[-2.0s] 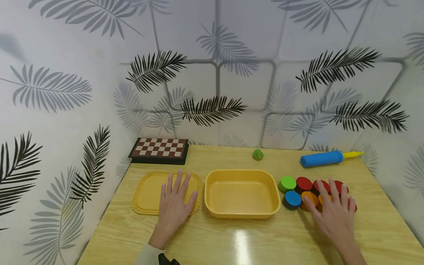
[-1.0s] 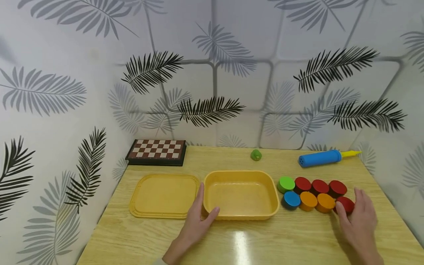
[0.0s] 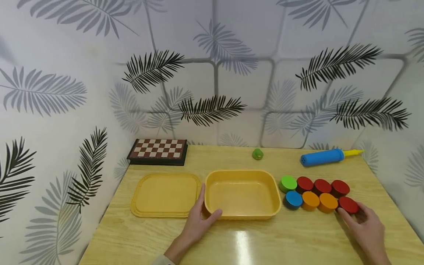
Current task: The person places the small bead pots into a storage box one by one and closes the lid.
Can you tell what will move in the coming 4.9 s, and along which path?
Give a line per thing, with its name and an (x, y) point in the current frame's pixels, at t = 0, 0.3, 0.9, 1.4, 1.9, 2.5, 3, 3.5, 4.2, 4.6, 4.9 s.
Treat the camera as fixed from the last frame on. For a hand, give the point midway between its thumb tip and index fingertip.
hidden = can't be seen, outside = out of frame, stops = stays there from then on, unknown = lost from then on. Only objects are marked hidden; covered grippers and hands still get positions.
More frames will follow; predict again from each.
red bead pot: (348, 205) (348, 206) (351, 205) (340, 195) (292, 187) (244, 191) (229, 190) (221, 187) (216, 185) stops
right hand: (338, 199) (338, 201) (341, 199) (331, 188) (287, 183) (242, 187) (227, 189) (221, 185) (226, 179) (252, 178) (273, 179)

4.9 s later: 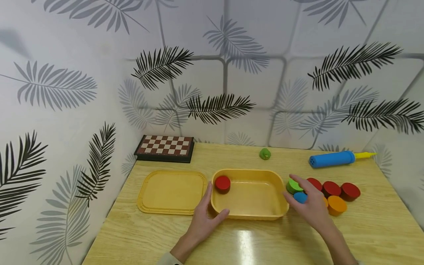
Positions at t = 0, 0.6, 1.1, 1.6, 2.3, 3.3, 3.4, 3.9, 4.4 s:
orange bead pot: (337, 205) (337, 205) (337, 205) (337, 205) (338, 205) (342, 203) (342, 203) (337, 200) (317, 193)
right hand: (281, 180) (327, 188) (332, 197) (327, 198) (328, 199) (334, 197) (334, 196) (329, 194) (310, 188)

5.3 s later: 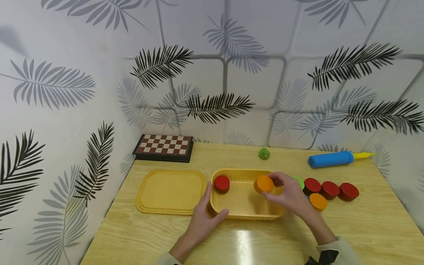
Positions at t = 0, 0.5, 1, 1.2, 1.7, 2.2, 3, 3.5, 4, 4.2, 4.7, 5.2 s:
orange bead pot: (264, 184) (246, 186) (239, 184) stops
right hand: (262, 182) (245, 184) (238, 182) (237, 182) (247, 178) (279, 174) (330, 178) (341, 183) (340, 184) (339, 185) (339, 186) (340, 181)

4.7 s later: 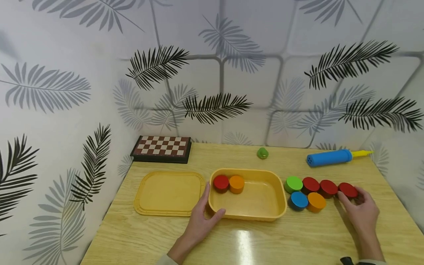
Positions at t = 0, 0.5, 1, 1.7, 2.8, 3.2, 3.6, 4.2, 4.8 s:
red bead pot: (347, 191) (348, 186) (339, 182) (303, 182) (256, 187) (253, 185) stops
right hand: (337, 185) (338, 180) (330, 177) (296, 177) (253, 183) (251, 181) (252, 179) (291, 173) (325, 179)

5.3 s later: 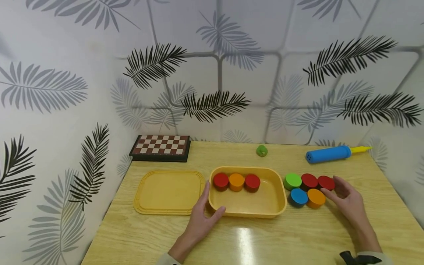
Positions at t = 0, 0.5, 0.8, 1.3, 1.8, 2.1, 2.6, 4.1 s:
red bead pot: (326, 183) (326, 184) (327, 184) (330, 180) (318, 178) (303, 180) (279, 182) (267, 183)
right hand: (321, 178) (318, 179) (320, 179) (323, 175) (310, 174) (296, 175) (275, 178) (263, 181)

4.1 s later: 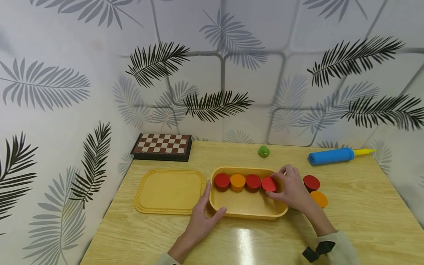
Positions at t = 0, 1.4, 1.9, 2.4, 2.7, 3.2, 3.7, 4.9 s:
orange bead pot: (319, 199) (319, 199) (319, 199) (320, 200) (320, 201) (323, 203) (321, 195) (246, 198)
right hand: (265, 182) (307, 183) (309, 193) (307, 193) (308, 195) (311, 195) (309, 188) (241, 192)

